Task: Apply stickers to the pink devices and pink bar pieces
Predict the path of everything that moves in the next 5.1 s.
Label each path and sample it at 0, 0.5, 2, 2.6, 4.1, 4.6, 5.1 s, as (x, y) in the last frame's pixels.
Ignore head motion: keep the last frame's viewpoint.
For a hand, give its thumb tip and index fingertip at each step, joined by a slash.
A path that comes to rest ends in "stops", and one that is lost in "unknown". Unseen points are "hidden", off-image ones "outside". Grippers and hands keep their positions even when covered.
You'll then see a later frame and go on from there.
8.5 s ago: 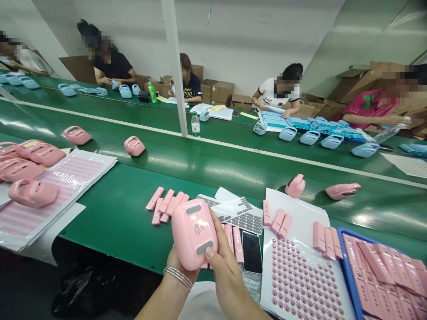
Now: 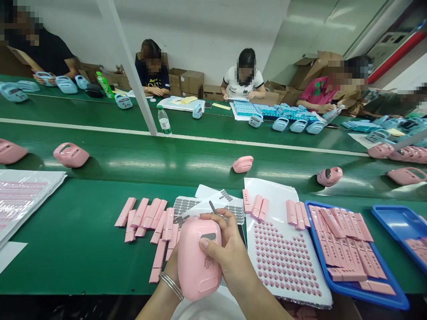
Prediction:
pink speaker device: (199, 257) (189, 243) (186, 243) (189, 240) hidden (210, 155) (210, 155)
gray oblong sticker: (209, 236) (193, 225) (192, 224) (194, 219) hidden hidden hidden
gray oblong sticker: (213, 208) (203, 267) (195, 269) (199, 260) hidden hidden hidden
left hand: (196, 226)/(209, 222) (185, 218)/(194, 224) (187, 224)/(193, 226) (188, 230)/(190, 223) unknown
right hand: (204, 240)/(219, 214) (211, 256)/(210, 262) (203, 257)/(208, 236) (206, 242)/(207, 222) unknown

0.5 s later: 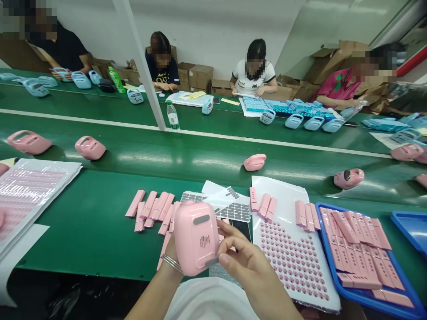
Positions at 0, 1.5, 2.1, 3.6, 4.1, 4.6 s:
pink speaker device: (196, 237) (194, 237) (196, 234) hidden (217, 152) (217, 152)
gray oblong sticker: (211, 261) (204, 263) (207, 254) hidden hidden hidden
left hand: (193, 213)/(201, 219) (195, 218)/(201, 221) (195, 224)/(197, 218) unknown
right hand: (219, 251)/(218, 258) (212, 252)/(217, 232) (214, 238)/(215, 218) unknown

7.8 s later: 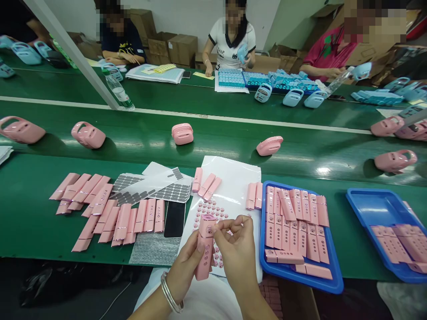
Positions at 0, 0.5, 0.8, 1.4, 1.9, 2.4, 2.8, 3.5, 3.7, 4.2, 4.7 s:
pink bar piece: (205, 247) (212, 244) (254, 226) (295, 197) hidden hidden hidden hidden hidden hidden hidden
pink bar piece: (206, 185) (206, 185) (206, 185) (208, 187) (189, 208) (178, 245) (176, 241) (196, 243) (201, 245) (204, 243) (205, 246)
left hand: (204, 240)/(210, 228) (210, 239)/(214, 229) (221, 235)/(222, 222) (212, 190)/(206, 187) (186, 205)/(188, 202) (173, 241)/(175, 229) (177, 244)/(178, 223) (193, 240)/(199, 220) (195, 237)/(204, 223) (197, 236)/(206, 223) (199, 239)/(208, 228)
right hand: (214, 226)/(232, 225) (210, 234)/(216, 222) (251, 221)/(254, 212) (282, 192)/(288, 189) (232, 216)/(235, 208) (224, 207)/(228, 204) (226, 206)/(235, 207) (216, 225)/(232, 225) (216, 222)/(234, 224) (216, 222)/(236, 223) (219, 224)/(239, 223)

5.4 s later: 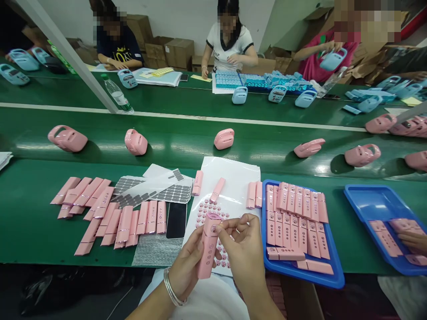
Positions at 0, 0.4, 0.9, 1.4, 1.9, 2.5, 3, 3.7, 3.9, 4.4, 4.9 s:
pink bar piece: (209, 245) (208, 244) (221, 244) (238, 250) (313, 231) hidden hidden hidden hidden hidden hidden
pink bar piece: (218, 189) (218, 189) (218, 189) (218, 189) (219, 189) (207, 213) (195, 233) (200, 240) (209, 245) (210, 247) (211, 248)
left hand: (203, 241)/(210, 228) (202, 234)/(211, 228) (216, 234)/(223, 228) (233, 239)/(237, 229) (222, 195)/(217, 186) (210, 213)/(207, 210) (200, 235)/(194, 224) (203, 243)/(200, 217) (207, 236)/(206, 220) (207, 236)/(207, 221) (208, 238)/(211, 222)
right hand: (218, 226)/(238, 224) (225, 219)/(222, 219) (232, 235)/(231, 227) (247, 244)/(246, 230) (305, 228)/(310, 223) (257, 198)/(259, 192) (230, 215)/(233, 209) (224, 217)/(235, 218) (219, 221)/(235, 224) (220, 223)/(238, 224) (220, 226)/(239, 226)

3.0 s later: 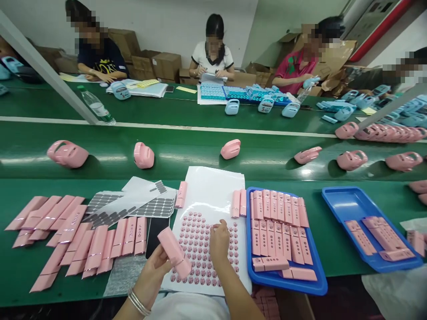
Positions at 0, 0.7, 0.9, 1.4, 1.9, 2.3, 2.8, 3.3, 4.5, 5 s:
pink bar piece: (174, 252) (175, 261) (182, 266) (182, 269) (181, 271) (182, 274) (226, 237) (314, 240) (307, 245) (307, 245)
pink bar piece: (181, 194) (181, 194) (181, 194) (181, 194) (181, 194) (181, 194) (181, 194) hidden (167, 248) (164, 252)
left hand: (179, 254)/(174, 241) (178, 264)/(179, 234) (183, 255)/(185, 236) (183, 256)/(187, 237) (184, 258)/(190, 239) (184, 258)/(193, 242) (199, 231)/(201, 225) unknown
right hand: (214, 227)/(218, 220) (203, 232)/(215, 232) (194, 239)/(213, 239) (194, 241)/(215, 239) (194, 244)/(216, 242) (210, 235)/(213, 239) (223, 245)/(229, 232) (306, 245)/(311, 242) (235, 219)/(238, 217) (236, 218)/(239, 217)

